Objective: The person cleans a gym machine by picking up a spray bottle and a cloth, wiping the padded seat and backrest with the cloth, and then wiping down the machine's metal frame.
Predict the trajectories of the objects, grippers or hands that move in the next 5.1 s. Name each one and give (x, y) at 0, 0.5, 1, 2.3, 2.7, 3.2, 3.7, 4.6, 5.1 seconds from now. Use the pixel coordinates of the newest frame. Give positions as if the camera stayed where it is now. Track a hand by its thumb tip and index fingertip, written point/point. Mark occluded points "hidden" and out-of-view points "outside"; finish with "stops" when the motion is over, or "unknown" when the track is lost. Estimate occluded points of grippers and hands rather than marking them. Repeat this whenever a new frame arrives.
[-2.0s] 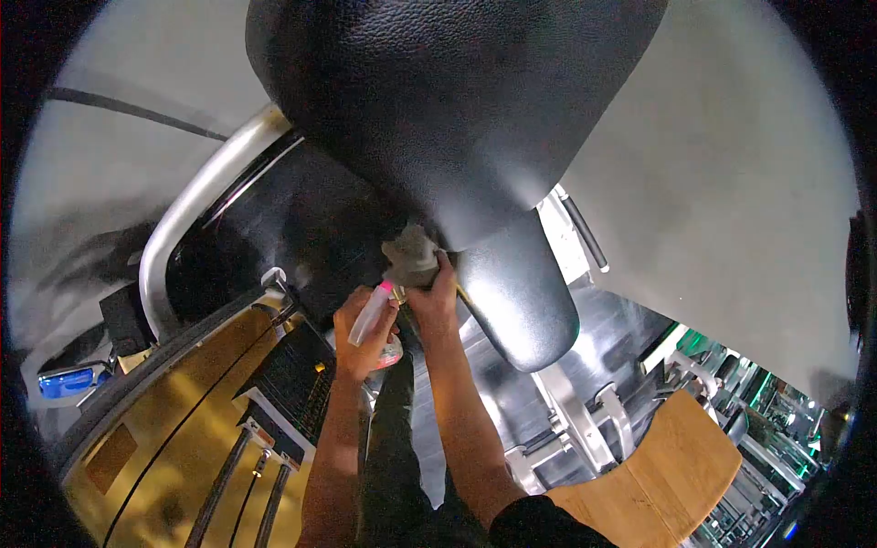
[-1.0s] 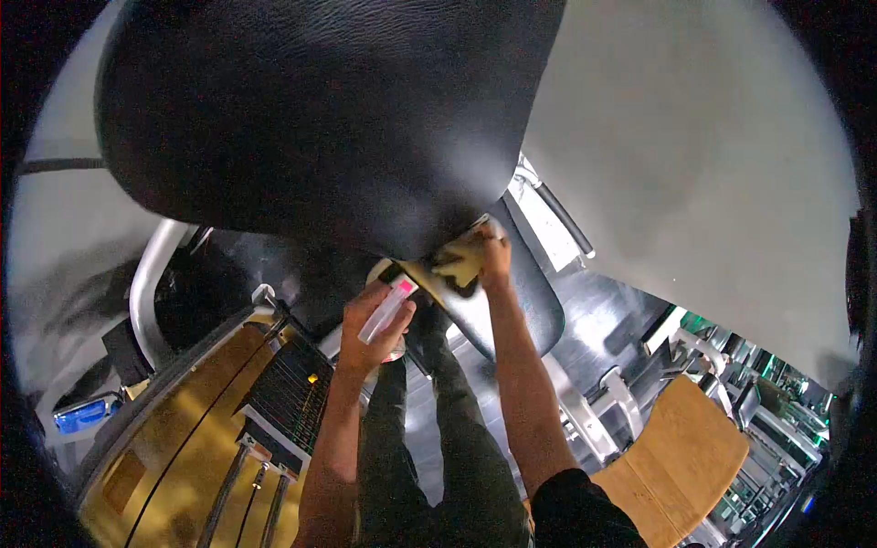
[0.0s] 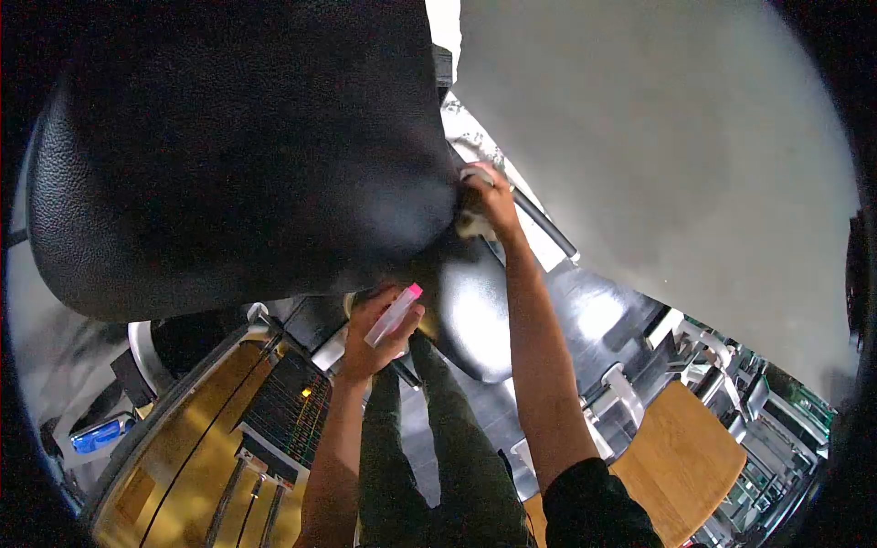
clear spray bottle with pink nozzle: (393, 323) (409, 318) (432, 293) (416, 322) (416, 321) (415, 322) (403, 327) (362, 348) (359, 351)
gray cleaning cloth: (473, 208) (484, 223) (502, 342) (464, 263) (465, 237) (459, 241) (450, 250) (430, 280) (404, 293)
left hand: (420, 310)/(415, 312) (432, 303)/(422, 304) (455, 262)/(446, 274) (428, 284)/(432, 284) (427, 282)/(432, 283) (426, 282)/(433, 284) (407, 290)/(415, 284) (367, 323)/(373, 323) (362, 325)/(369, 320)
right hand: (468, 182)/(461, 172) (494, 221)/(490, 198) (513, 329)/(518, 313) (468, 267)/(472, 249) (470, 222)/(478, 207) (453, 230)/(463, 214) (450, 248)/(457, 230) (426, 282)/(434, 265) (396, 300)/(403, 282)

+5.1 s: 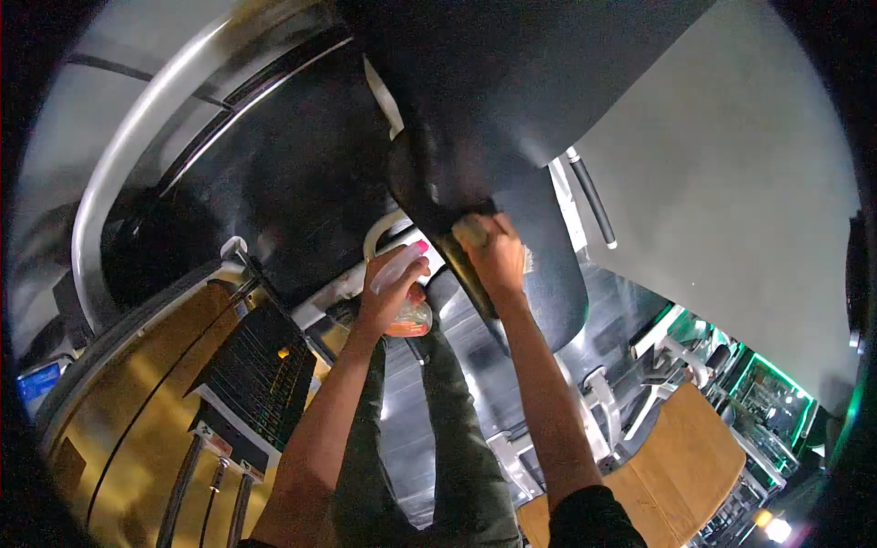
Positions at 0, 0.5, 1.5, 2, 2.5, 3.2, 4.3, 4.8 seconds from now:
clear spray bottle with pink nozzle: (407, 297) (383, 297) (340, 295) (333, 291) (338, 278) (359, 287) (461, 297) (492, 295)
gray cleaning cloth: (473, 233) (457, 240) (394, 182) (385, 143) (400, 195) (458, 232) (516, 243) (550, 236)
left hand: (422, 261)/(426, 258) (392, 261)/(397, 256) (349, 268)/(353, 265) (343, 264)/(349, 261) (353, 252)/(358, 250) (369, 260)/(370, 264) (485, 262)/(482, 256) (523, 257)/(523, 252)
right hand: (461, 240)/(473, 220) (452, 247)/(452, 224) (398, 187)/(388, 162) (389, 158)/(388, 134) (398, 202)/(402, 181) (454, 233)/(477, 220) (519, 234)/(524, 213) (554, 225)/(564, 208)

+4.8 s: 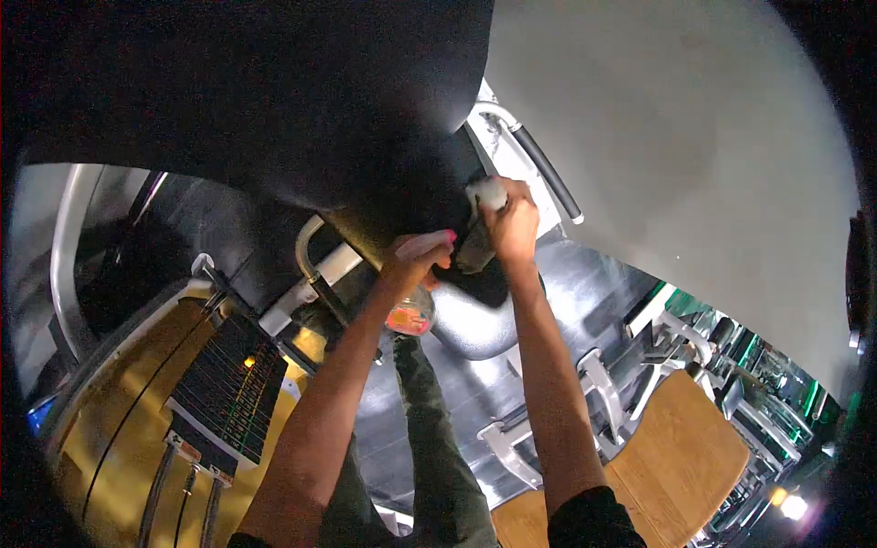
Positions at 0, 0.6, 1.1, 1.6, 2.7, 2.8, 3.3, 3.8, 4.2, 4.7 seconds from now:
clear spray bottle with pink nozzle: (412, 293) (415, 294) (413, 294) (414, 295) (414, 296) (412, 298) (373, 320) (357, 331) (340, 337) (332, 351)
gray cleaning cloth: (480, 219) (489, 219) (498, 239) (493, 264) (492, 250) (490, 242) (458, 231) (431, 234) (418, 278) (398, 294)
left hand: (442, 247)/(448, 241) (447, 242)/(452, 246) (447, 243)/(447, 243) (444, 241)/(450, 239) (446, 241)/(451, 241) (446, 241)/(451, 242) (380, 269)/(390, 267) (357, 281)/(367, 275) (337, 290)/(348, 282) (331, 309)/(341, 300)
right hand: (484, 205)/(493, 184) (495, 198)/(508, 186) (503, 225)/(516, 207) (497, 260)/(511, 242) (489, 241)/(500, 221) (489, 222)/(503, 205) (450, 220)/(463, 206) (421, 235)/(433, 221) (411, 284)/(418, 263) (392, 298)/(393, 278)

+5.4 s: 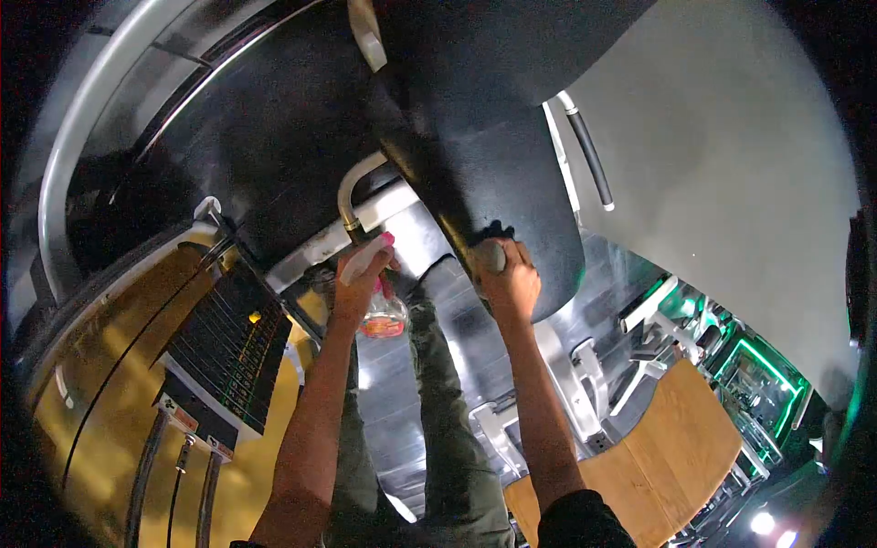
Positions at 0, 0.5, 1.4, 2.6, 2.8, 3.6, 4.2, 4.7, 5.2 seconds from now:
clear spray bottle with pink nozzle: (380, 297) (409, 295) (457, 293) (502, 272) (497, 270) (492, 270) (492, 275) (443, 295) (439, 304)
gray cleaning cloth: (489, 259) (503, 266) (519, 270) (563, 244) (569, 256) (578, 238) (558, 240) (544, 252) (502, 264)
left hand: (388, 250)/(394, 242) (423, 250)/(427, 240) (485, 252)/(483, 248) (543, 241)/(533, 243) (538, 240)/(526, 239) (529, 235)/(524, 236) (531, 235)/(527, 234) (472, 251)/(469, 248) (455, 256)/(457, 249)
right hand: (480, 258)/(495, 245) (501, 260)/(510, 241) (524, 266)/(528, 241) (565, 232)/(580, 217) (572, 245)/(587, 231) (583, 230)/(597, 217) (556, 242)/(566, 221) (540, 258)/(552, 239) (496, 264)/(508, 247)

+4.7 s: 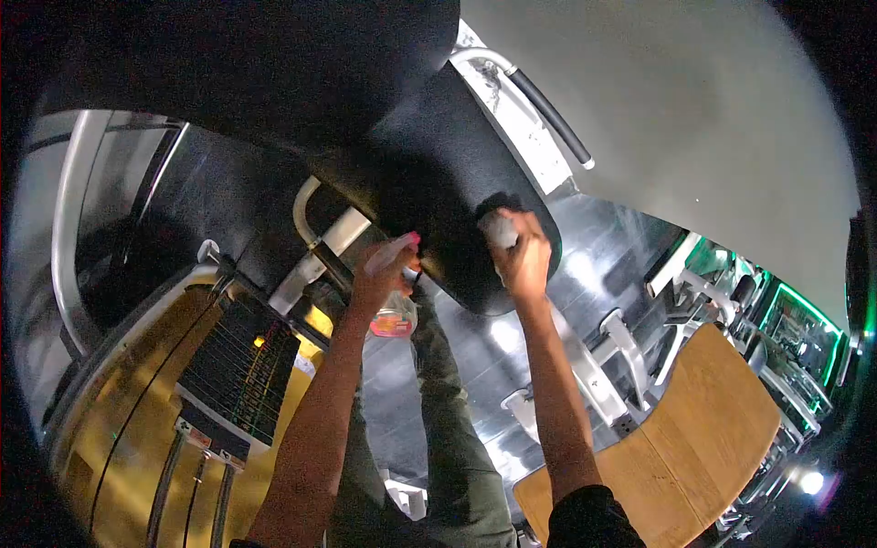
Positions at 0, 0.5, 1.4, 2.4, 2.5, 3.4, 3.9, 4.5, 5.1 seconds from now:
clear spray bottle with pink nozzle: (392, 297) (386, 307) (353, 311) (422, 300) (431, 295) (439, 274) stops
gray cleaning cloth: (497, 232) (447, 254) (434, 298) (479, 291) (510, 287) (526, 260) (543, 241) (534, 214) (550, 228)
left hand: (411, 247)/(415, 244) (388, 256)/(399, 248) (351, 263)/(362, 255) (459, 263)/(459, 260) (472, 261)/(472, 262) (483, 221)/(476, 232) (485, 218)/(478, 234) (488, 219)/(480, 234) (482, 218)/(475, 227)
right hand: (495, 239)/(503, 215) (442, 255)/(450, 234) (435, 302)/(433, 288) (482, 290)/(492, 275) (503, 288)/(521, 273) (521, 255)/(539, 239) (546, 225)/(558, 213) (540, 194)/(558, 189) (550, 214)/(566, 210)

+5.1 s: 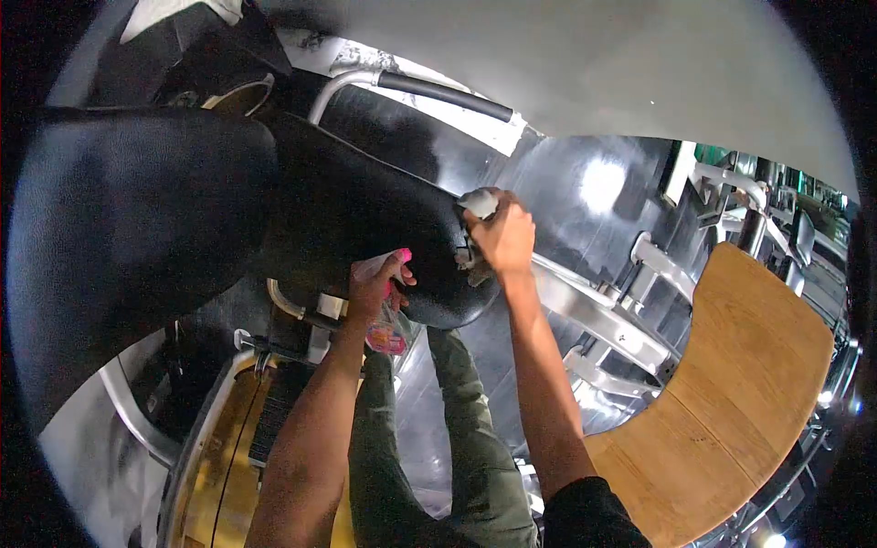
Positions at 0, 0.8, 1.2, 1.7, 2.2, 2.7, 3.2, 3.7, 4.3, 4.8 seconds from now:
gray cleaning cloth: (476, 226) (493, 255) (475, 286) (432, 322) (442, 338) (426, 338) (467, 337) (474, 326) (519, 264) (503, 207)
right hand: (468, 214)/(488, 196) (490, 256)/(504, 237) (471, 291)/(479, 269) (434, 336)/(435, 314) (443, 340)/(444, 330) (434, 344)/(419, 335) (465, 336)/(477, 321) (491, 315)/(484, 310) (519, 254)/(521, 250) (493, 209)/(509, 207)

